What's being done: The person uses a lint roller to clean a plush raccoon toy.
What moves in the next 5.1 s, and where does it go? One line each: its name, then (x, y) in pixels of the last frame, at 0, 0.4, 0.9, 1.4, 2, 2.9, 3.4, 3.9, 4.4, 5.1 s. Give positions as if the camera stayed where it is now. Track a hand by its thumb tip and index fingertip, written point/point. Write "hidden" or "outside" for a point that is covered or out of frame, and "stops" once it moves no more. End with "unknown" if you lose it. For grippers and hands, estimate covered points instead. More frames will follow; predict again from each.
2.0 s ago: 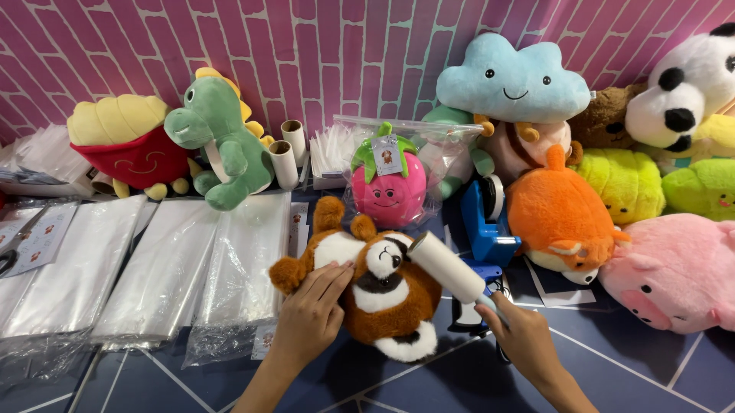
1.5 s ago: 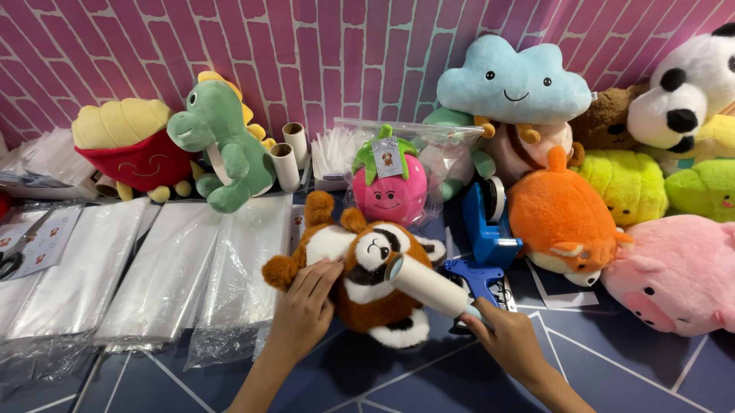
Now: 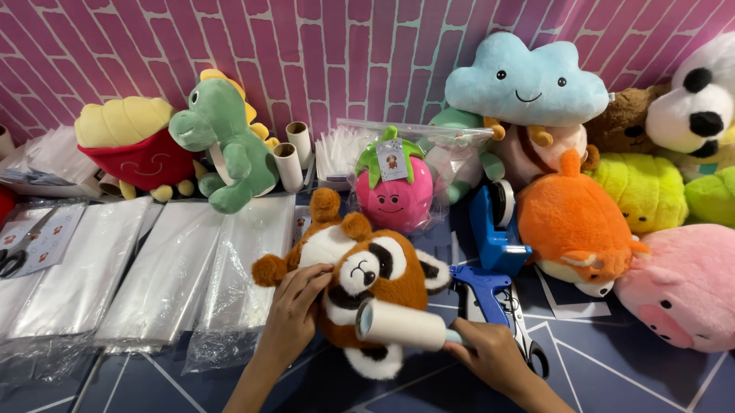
brown and white plush raccoon: (356, 285) (356, 282) (353, 285) (353, 288) (359, 298) (357, 300) (345, 298) (348, 305) (353, 306) (360, 311)
white lint roller with blue handle: (413, 328) (427, 313) (432, 306) (442, 293) (435, 320) (448, 283) (446, 286) (431, 301) (420, 299) (446, 281)
left hand: (320, 299)/(333, 275) (330, 305)/(333, 271) (354, 315)/(333, 280) (335, 303)/(330, 284) (341, 261)/(330, 278) (359, 302)/(347, 274) (332, 303)/(327, 274) (338, 317)/(343, 280) (340, 323)/(349, 284) (339, 330)/(354, 290)
right hand: (442, 344)/(458, 341) (453, 336)/(460, 327) (458, 330)/(464, 322) (470, 318)/(473, 323) (464, 337)/(465, 331) (476, 312)/(472, 302) (470, 314)/(469, 311) (457, 330)/(462, 320) (448, 329)/(458, 324) (469, 318)/(476, 305)

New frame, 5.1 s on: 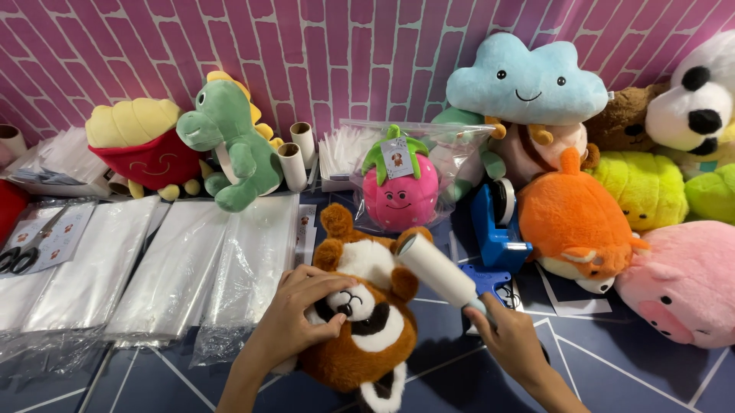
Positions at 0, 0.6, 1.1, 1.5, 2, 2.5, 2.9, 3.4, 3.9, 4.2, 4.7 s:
white lint roller with blue handle: (446, 278) (434, 279) (444, 277) (440, 279) (428, 293) (443, 265) (442, 269) (451, 258) (463, 246) (454, 261) (459, 261)
right hand: (468, 314)/(475, 301) (459, 313)/(469, 307) (464, 311)/(468, 300) (461, 311)/(467, 300) (455, 320)/(466, 301) (465, 301)/(476, 298) (465, 303)/(477, 297) (479, 295)/(480, 289) (486, 290)/(487, 284) (480, 299)/(481, 290) (485, 299)/(487, 285)

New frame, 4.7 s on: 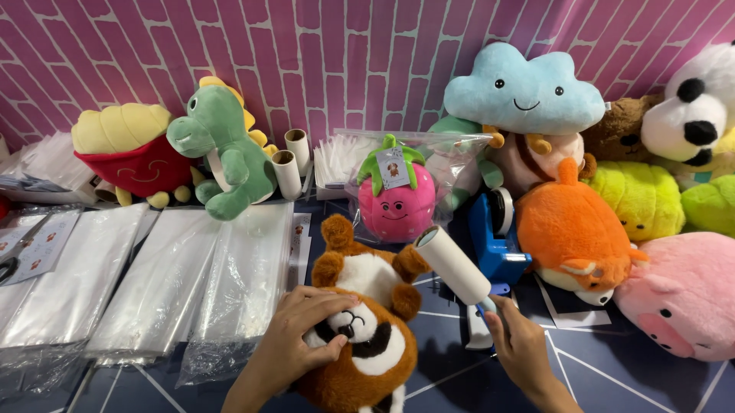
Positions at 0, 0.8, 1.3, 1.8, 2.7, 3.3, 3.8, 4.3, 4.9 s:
white lint roller with blue handle: (459, 275) (466, 264) (478, 262) (481, 260) (481, 263) (488, 260) (445, 300) (445, 316) (449, 304)
left hand: (342, 347)/(357, 304) (323, 336)/(347, 305) (376, 330)/(328, 309) (362, 319)/(339, 296) (369, 303)/(324, 279) (340, 293)/(343, 263) (339, 289)/(346, 260) (342, 288)/(347, 261) (342, 282)/(346, 254)
right hand: (485, 314)/(487, 300) (492, 307)/(493, 299) (505, 305)/(507, 295) (505, 303)/(505, 295) (506, 303)/(506, 294) (513, 302)/(509, 294) (486, 331)/(478, 320) (485, 337)/(475, 332) (485, 327)/(476, 320)

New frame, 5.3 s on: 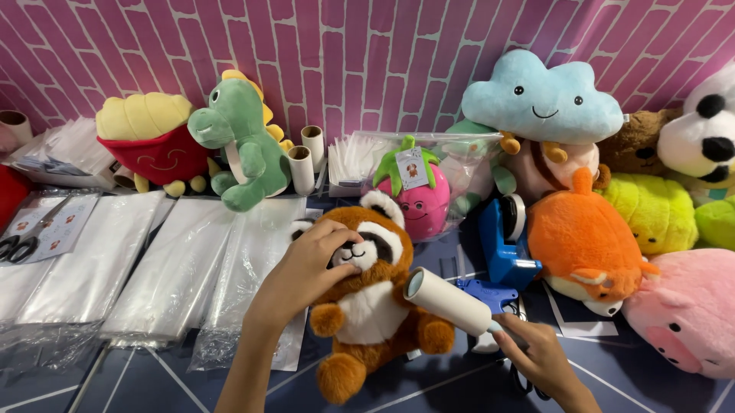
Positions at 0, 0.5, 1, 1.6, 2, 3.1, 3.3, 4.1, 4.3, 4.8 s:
brown and white plush raccoon: (369, 294) (366, 263) (372, 266) (376, 269) (368, 271) stops
white lint roller with blue handle: (458, 306) (457, 306) (461, 308) (469, 292) (459, 309) (437, 295) (435, 297) (424, 306) (419, 311) (415, 316)
left hand: (356, 270)/(359, 244) (367, 269)/(380, 238) (378, 278)/(389, 250) (380, 275)/(394, 248) (379, 271)/(387, 243) (382, 269)/(379, 245) (383, 270)/(383, 244) (375, 263)/(371, 238) stops
right hand: (496, 336)/(488, 323) (493, 333)/(488, 320) (497, 333)/(496, 318) (505, 327)/(503, 311) (496, 335)/(491, 320) (464, 338)/(470, 330) (459, 341)/(466, 332) (452, 347)/(460, 339) (448, 356)/(453, 343) (447, 353)/(452, 340)

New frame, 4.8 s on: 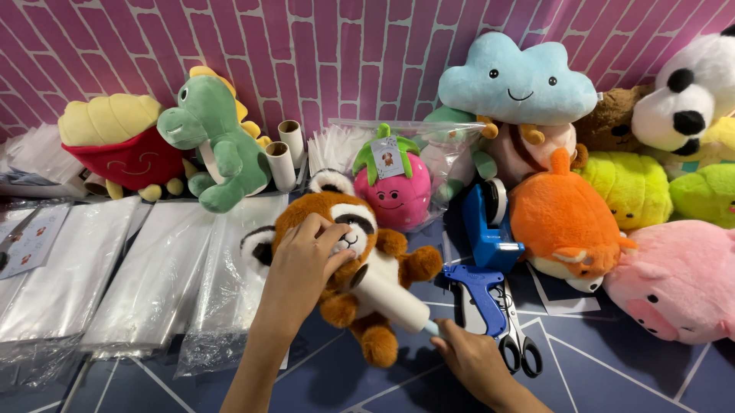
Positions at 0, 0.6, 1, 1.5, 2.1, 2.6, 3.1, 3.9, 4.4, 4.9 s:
brown and white plush raccoon: (345, 265) (350, 269) (352, 270) (355, 269) (357, 272) (359, 273) (358, 270) (357, 273) (352, 268) (340, 268)
white lint roller with blue handle: (400, 305) (404, 300) (406, 307) (414, 294) (417, 288) (407, 310) (417, 290) (422, 284) (401, 314) (414, 291)
left hand: (351, 253)/(346, 232) (352, 255)/(347, 230) (347, 256)/(343, 234) (342, 262)/(346, 230) (343, 262)/(345, 232) (342, 260)/(341, 233) (338, 259)/(337, 229) (422, 338)/(383, 306) (374, 343)/(366, 325) (353, 336)/(347, 318)
right hand: (433, 339)/(438, 326) (437, 334)/(441, 322) (444, 334)/(446, 324) (445, 329)/(450, 317) (451, 325)/(453, 314) (446, 336)/(446, 333) (451, 324)/(455, 317) (455, 323)/(456, 317) (436, 348)/(434, 337) (444, 330)/(445, 319)

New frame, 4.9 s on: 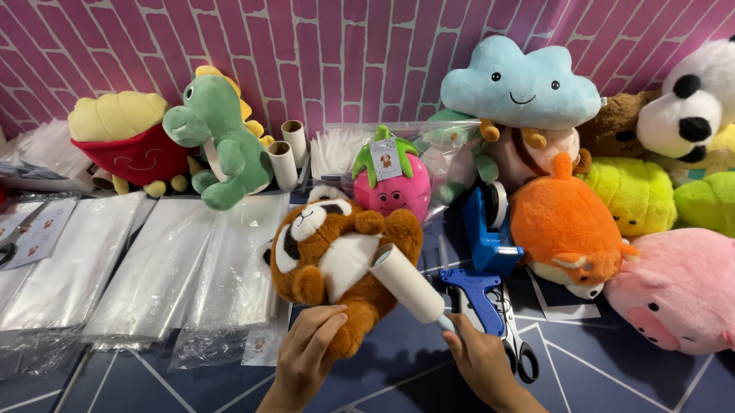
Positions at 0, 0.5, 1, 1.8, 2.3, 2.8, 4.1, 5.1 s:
white lint roller with blue handle: (415, 291) (400, 318) (420, 288) (414, 297) (405, 309) (427, 286) (408, 310) (415, 295)
right hand: (444, 331)/(445, 321) (431, 348)/(435, 333) (444, 327)/(448, 317) (441, 332)/(443, 321) (436, 342)/(436, 329) (452, 326)/(457, 312) (436, 341)/(441, 325) (442, 333)/(442, 325)

